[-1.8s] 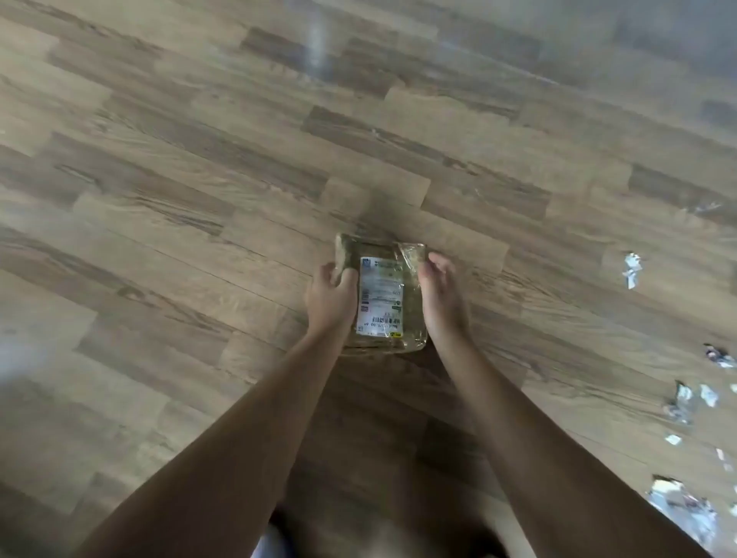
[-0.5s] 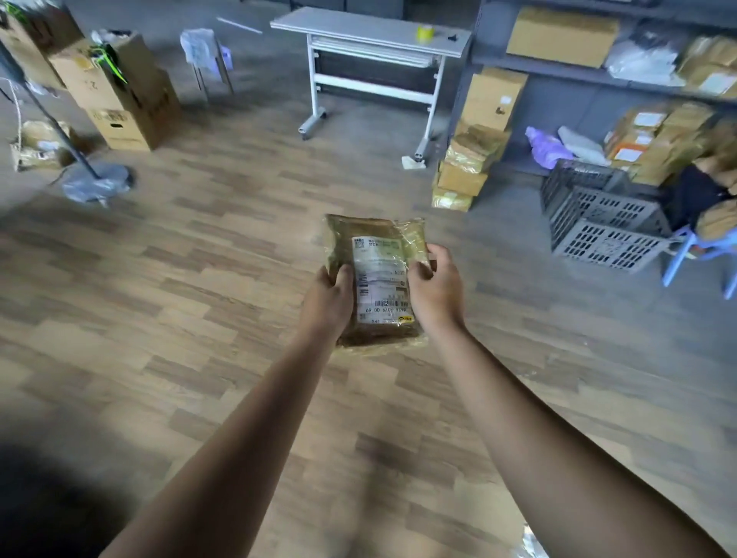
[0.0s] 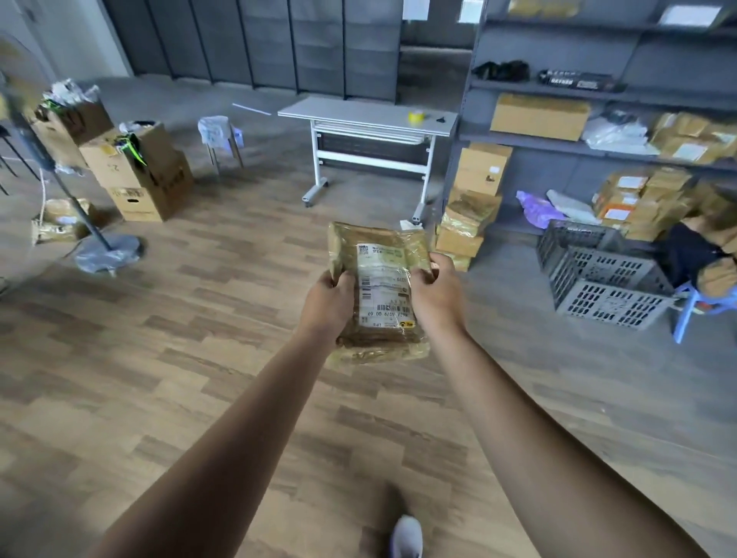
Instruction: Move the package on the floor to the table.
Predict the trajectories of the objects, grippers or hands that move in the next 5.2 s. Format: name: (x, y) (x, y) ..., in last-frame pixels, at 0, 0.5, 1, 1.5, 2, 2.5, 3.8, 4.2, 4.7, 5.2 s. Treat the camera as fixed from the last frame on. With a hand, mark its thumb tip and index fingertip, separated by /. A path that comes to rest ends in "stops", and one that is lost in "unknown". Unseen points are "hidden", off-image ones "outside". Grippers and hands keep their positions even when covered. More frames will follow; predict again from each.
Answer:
small taped parcel with white shipping label: (380, 292) (401, 193) (377, 135) (371, 99) (369, 74) (367, 65) (436, 102) (427, 136) (413, 196) (413, 232)
left hand: (344, 273)/(349, 276) (384, 179)/(379, 184) (366, 125)/(363, 132) (362, 92)/(360, 93) (362, 69)/(361, 70) (362, 62)/(360, 63) (435, 99)/(436, 101) (428, 132)/(427, 132) (411, 193)/(412, 193) (411, 230)/(413, 233)
right hand: (418, 268)/(424, 254) (429, 175)/(427, 173) (400, 124)/(401, 125) (393, 95)/(393, 96) (387, 73)/(386, 75) (385, 64)/(389, 65) (453, 104)/(452, 109) (440, 139)/(440, 143) (425, 198)/(427, 202) (421, 232)/(427, 231)

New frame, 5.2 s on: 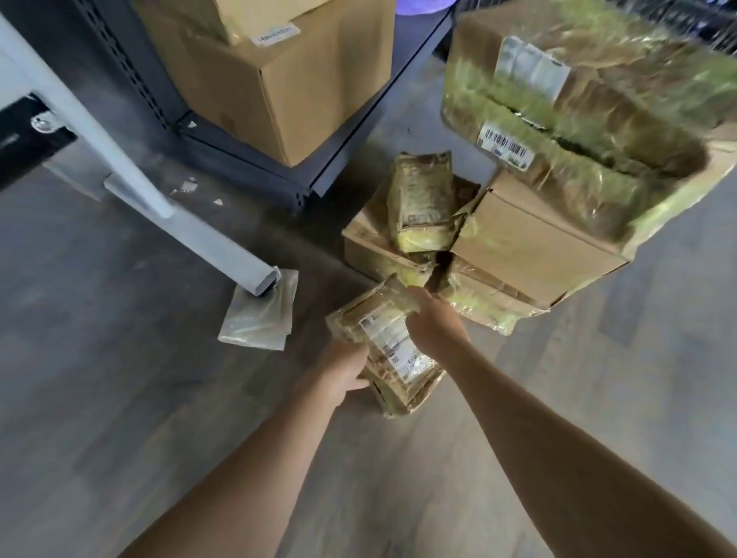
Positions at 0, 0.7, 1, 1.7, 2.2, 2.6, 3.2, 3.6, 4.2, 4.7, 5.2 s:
tall narrow box with yellow tape and barcode stickers: (593, 115) (593, 115) (593, 115) (610, 137) hidden hidden hidden hidden hidden hidden hidden
left hand: (370, 347)/(368, 340) (496, 137)/(495, 152) (659, 52)/(586, 134) outside unknown
right hand: (418, 314)/(404, 283) (554, 122)/(540, 102) (727, 92)/(698, 81) outside unknown

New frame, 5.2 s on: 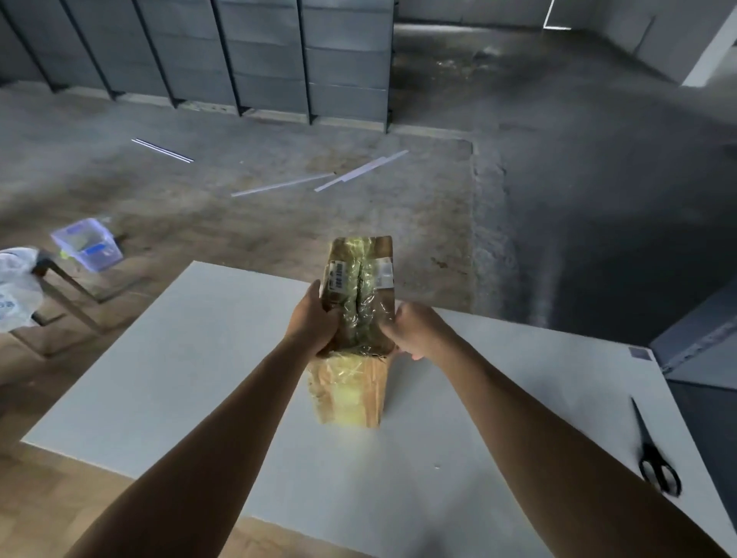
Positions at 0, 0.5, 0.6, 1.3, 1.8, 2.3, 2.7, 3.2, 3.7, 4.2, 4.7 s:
small taped parcel with white shipping label: outside outside outside outside outside outside outside outside outside outside (475, 398)
left hand: (336, 309)/(326, 285) (380, 368)/(390, 348) (402, 399)/(412, 375) outside outside outside outside outside outside outside (499, 456)/(481, 422)
right hand: (382, 314)/(401, 339) (418, 368)/(416, 376) (442, 392)/(436, 396) outside outside outside outside outside outside outside (505, 392)/(516, 399)

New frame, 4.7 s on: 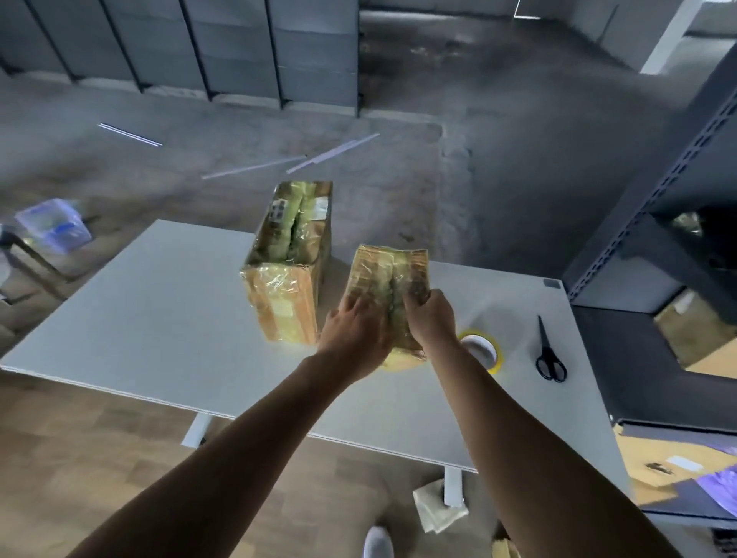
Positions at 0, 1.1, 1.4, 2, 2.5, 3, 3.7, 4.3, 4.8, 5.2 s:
left hand: (390, 324)/(382, 305) (404, 344)/(400, 320) (441, 453)/(438, 425) outside outside outside outside outside outside outside/(278, 521)
right hand: (407, 287)/(421, 299) (431, 319)/(429, 319) (475, 440)/(466, 430) outside outside outside outside outside outside outside/(573, 541)

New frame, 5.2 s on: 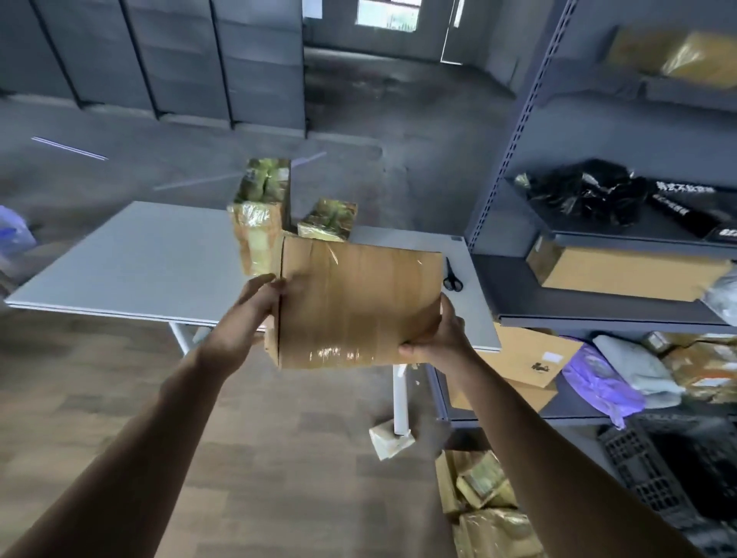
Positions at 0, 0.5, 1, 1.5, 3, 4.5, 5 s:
large plain brown cardboard box: (357, 303) (334, 187) (323, 115) (225, 95) (189, 217) (188, 232) (188, 232)
left hand: (284, 279)/(281, 273) (282, 175)/(272, 176) (283, 101)/(263, 129) (218, 83)/(213, 96) (185, 188)/(177, 196) (313, 323)/(317, 328) (388, 404)/(390, 408)
right hand: (398, 348)/(431, 295) (395, 189)/(404, 188) (380, 91)/(382, 106) (253, 54)/(286, 64) (201, 187)/(225, 182) (342, 327)/(339, 327) (415, 432)/(413, 426)

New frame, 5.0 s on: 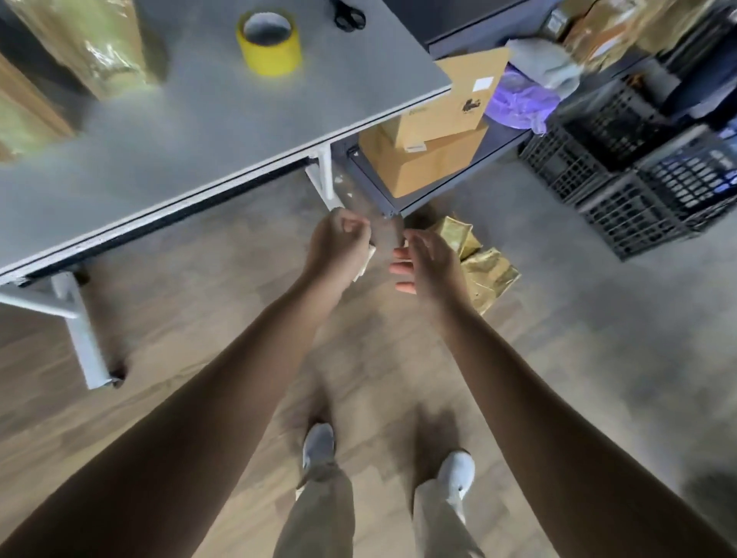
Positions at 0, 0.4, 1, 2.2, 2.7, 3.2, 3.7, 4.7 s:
medium crumpled box wrapped in glossy tape: (488, 278) (488, 278) (488, 278) (483, 310) (471, 310) (374, 332) (105, 431) hidden
left hand: (365, 222)/(370, 226) (458, 268)/(466, 268) (458, 263)/(459, 261) (473, 299)/(461, 306) (469, 303)/(447, 316) (368, 316)/(359, 345) (73, 378)/(79, 389) unknown
right hand: (414, 236)/(404, 231) (514, 283)/(503, 277) (485, 277)/(480, 272) (498, 314)/(504, 312) (497, 303)/(497, 296) (412, 290)/(404, 287) (95, 311)/(141, 345) unknown

